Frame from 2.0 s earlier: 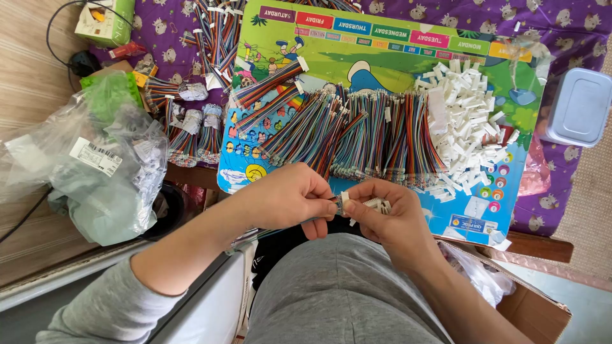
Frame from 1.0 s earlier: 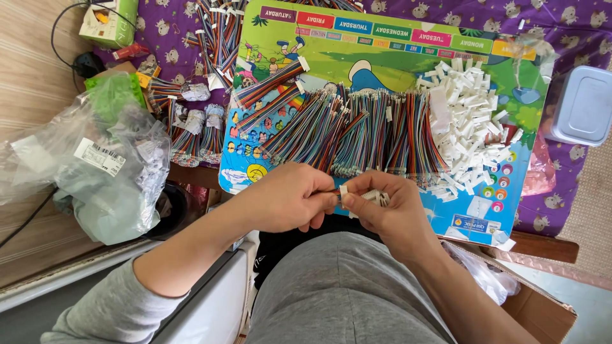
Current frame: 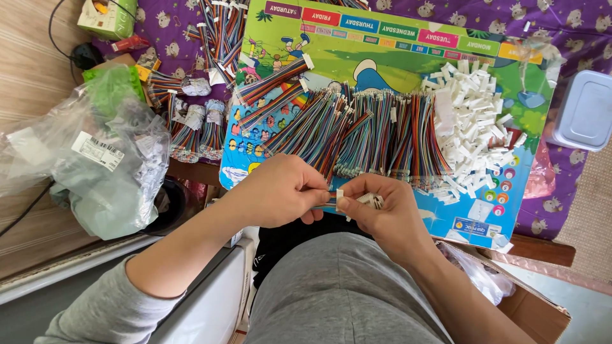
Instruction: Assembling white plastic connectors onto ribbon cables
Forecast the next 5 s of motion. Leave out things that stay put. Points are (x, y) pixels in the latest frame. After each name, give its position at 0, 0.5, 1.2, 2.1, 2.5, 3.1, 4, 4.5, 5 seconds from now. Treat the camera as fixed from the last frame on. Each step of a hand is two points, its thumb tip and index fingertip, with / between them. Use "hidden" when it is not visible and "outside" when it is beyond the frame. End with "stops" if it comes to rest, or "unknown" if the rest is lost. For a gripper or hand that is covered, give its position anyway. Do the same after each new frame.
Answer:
multicolored ribbon cable: (325, 201) (288, 68) (262, 48) stops
multicolored ribbon cable: hidden hidden hidden (349, 136) (324, 163) (325, 209) (315, 212) (308, 205) (316, 219)
handful of white plastic connectors: (370, 201) (372, 192) (379, 182) (372, 194) (370, 211) (396, 187) (395, 189) (386, 188) (386, 182)
white plastic connector: (339, 198) (307, 61) (293, 24) stops
left hand: (327, 195)/(326, 216) (297, 73)/(301, 70) (315, 172)/(301, 164) (350, 182)/(356, 175) (331, 127)/(340, 127) (356, 180)/(361, 172) (360, 181)/(359, 186) (355, 171)/(355, 179) (359, 199)/(361, 204)
right hand: (339, 198)/(338, 196) (371, 157)/(364, 166) (377, 148)/(360, 160) (342, 195)/(342, 202) (338, 213)/(337, 218) (372, 150)/(355, 157) (364, 154)/(359, 162) (377, 141)/(351, 154) (356, 175)/(350, 165)

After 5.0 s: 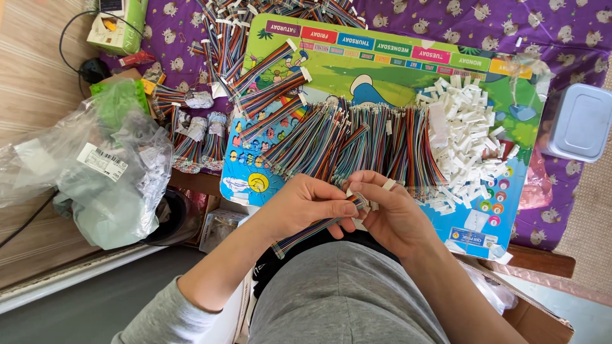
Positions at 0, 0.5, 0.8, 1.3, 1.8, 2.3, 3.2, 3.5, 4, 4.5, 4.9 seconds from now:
multicolored ribbon cable: (314, 228) (302, 223) (294, 217) (295, 216) (295, 220) (293, 224) (293, 221) (335, 200) (326, 210) (325, 200) (331, 196)
handful of white plastic connectors: (382, 193) (389, 200) (389, 197) (397, 199) (396, 202) (388, 203) (375, 210) (379, 201) (384, 200) (381, 202) (378, 201)
white plastic connector: (351, 194) (355, 201) (356, 204) (358, 205) (359, 212) (355, 209) (346, 209) (349, 197) (352, 201) (351, 201) (349, 196)
left hand: (355, 210)/(357, 215) (347, 219)/(347, 221) (344, 219)/(343, 224) (344, 216)/(344, 222) (344, 221)/(347, 225) (341, 217)/(343, 222) (332, 213)/(329, 228) (343, 203)/(336, 220) (343, 191)/(335, 206) (337, 212)/(327, 223) (337, 201)/(327, 216)
right hand: (353, 186)/(348, 176) (359, 204)/(352, 201) (367, 208)/(358, 200) (364, 211)/(358, 202) (361, 214)/(356, 203) (355, 211)/(353, 203) (345, 207)/(340, 203) (346, 201)/(347, 195) (353, 205)/(351, 197) (350, 203)/(351, 197) (346, 198)/(347, 194)

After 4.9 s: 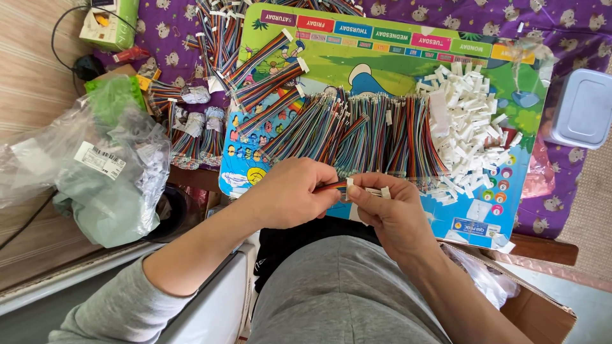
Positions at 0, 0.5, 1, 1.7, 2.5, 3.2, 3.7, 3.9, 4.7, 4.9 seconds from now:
multicolored ribbon cable: (330, 187) (305, 81) (293, 86) stops
multicolored ribbon cable: hidden hidden (328, 147) (344, 132) (322, 217) (321, 217) (310, 217) (311, 215) (292, 207) (290, 205)
handful of white plastic connectors: (379, 192) (379, 188) (351, 213) (366, 199) (393, 173) (386, 183) (383, 189) (377, 188) (388, 207) (387, 208)
white plastic connector: (349, 186) (326, 75) (326, 69) stops
left hand: (337, 193)/(327, 209) (312, 87)/(311, 92) (320, 192)/(306, 194) (353, 185)/(357, 183) (357, 187)/(356, 194) (357, 185)/(358, 196) (349, 194)/(353, 198) (348, 196)/(350, 201) (339, 204)/(339, 209) (338, 205)/(339, 210)
right hand: (346, 190)/(347, 186) (382, 147)/(360, 170) (332, 187)/(326, 194) (344, 190)/(352, 210) (358, 155)/(347, 162) (348, 156)/(342, 170) (368, 173)/(360, 165) (357, 188)/(350, 169) (364, 195)/(355, 189) (365, 196)/(355, 189)

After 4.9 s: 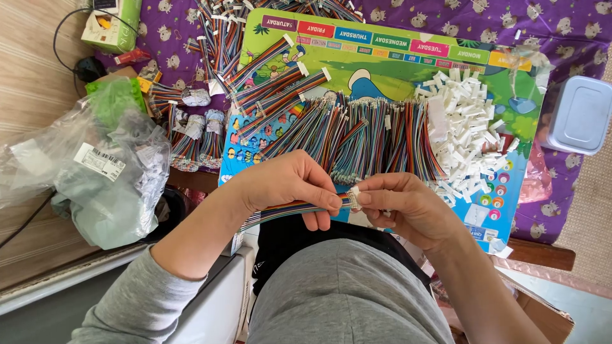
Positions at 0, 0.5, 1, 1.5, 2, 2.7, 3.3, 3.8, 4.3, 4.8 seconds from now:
multicolored ribbon cable: (290, 208) (291, 205) (290, 212) (289, 213) (313, 210) (320, 195) (295, 212) (306, 105) (284, 82) (284, 82)
multicolored ribbon cable: hidden hidden hidden hidden hidden hidden hidden hidden (330, 144) (347, 143)
handful of white plastic connectors: (385, 212) (388, 213) (388, 195) (382, 197) (379, 197) (379, 193) (386, 197) (382, 188) (376, 201) (370, 214)
white plastic connector: (355, 196) (354, 196) (352, 196) (346, 196) (345, 197) (348, 188) (351, 193) (331, 99) (316, 66) (316, 66)
left hand: (338, 209)/(338, 214) (338, 207)/(339, 211) (339, 208)/(339, 214) (341, 205)/(339, 214) (340, 199)/(337, 217) (330, 176)/(331, 188) (337, 188)/(330, 196) (303, 118)/(303, 118) (320, 166)/(307, 177) (352, 167)/(350, 176)
right hand: (364, 200)/(354, 193) (360, 201)/(350, 192) (354, 200)/(350, 191) (346, 198)/(346, 190) (343, 199)/(342, 191) (348, 191)/(345, 185) (354, 197)/(350, 190) (369, 158)/(357, 165) (352, 172)/(343, 177) (355, 184)/(337, 195)

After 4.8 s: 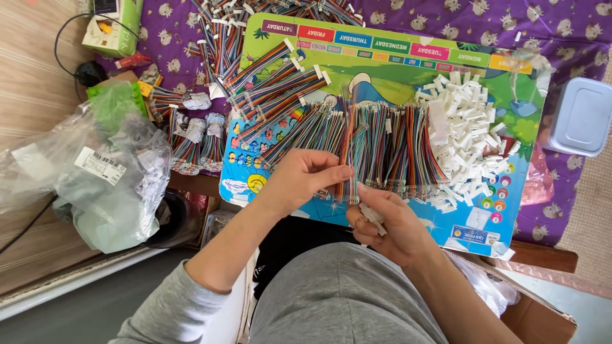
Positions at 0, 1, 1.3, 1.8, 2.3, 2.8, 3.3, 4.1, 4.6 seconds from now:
multicolored ribbon cable: (348, 148) (330, 215) (327, 221) (320, 221) (311, 214) (309, 225) (294, 220) (291, 217) (292, 222)
handful of white plastic connectors: (372, 219) hidden hidden hidden (378, 200) (380, 199) (396, 224) (388, 206) (388, 210)
white plastic connector: hidden hidden hidden hidden hidden (354, 196) (356, 207) (354, 209) (353, 217)
left hand: (353, 173)/(352, 181) (365, 190)/(362, 191) (360, 195)/(359, 196) (353, 194)/(351, 197) (347, 182)/(348, 187) (346, 214)/(347, 217) (343, 217)/(341, 223) (338, 217)/(341, 223) (338, 226)/(340, 229)
right hand: (357, 189)/(339, 200) (365, 151)/(354, 166) (371, 160)/(358, 170) (366, 169)/(347, 170) (364, 166)/(345, 159) (356, 201)/(349, 180) (365, 212)/(356, 202) (359, 214)/(352, 202) (358, 223)/(352, 211)

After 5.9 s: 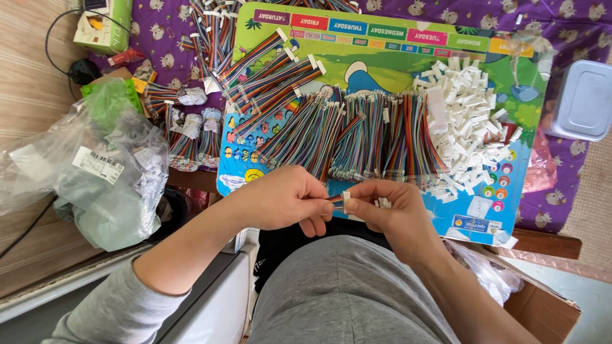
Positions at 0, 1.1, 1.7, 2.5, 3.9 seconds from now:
multicolored ribbon cable: (330, 204) (332, 197) (299, 52) stops
multicolored ribbon cable: hidden hidden (330, 147) (345, 141) (308, 214)
handful of white plastic connectors: (382, 203) (379, 200) hidden hidden (390, 190)
white plastic connector: (346, 200) (343, 198) (321, 19) stops
left hand: (330, 210)/(332, 224) (335, 203)/(334, 219) (320, 175)/(303, 182) (352, 189)/(361, 182) (347, 180)/(348, 185)
right hand: (346, 204)/(346, 197) (342, 199)/(342, 192) (360, 176)/(352, 182) (348, 191)/(340, 203) (378, 152)/(357, 147)

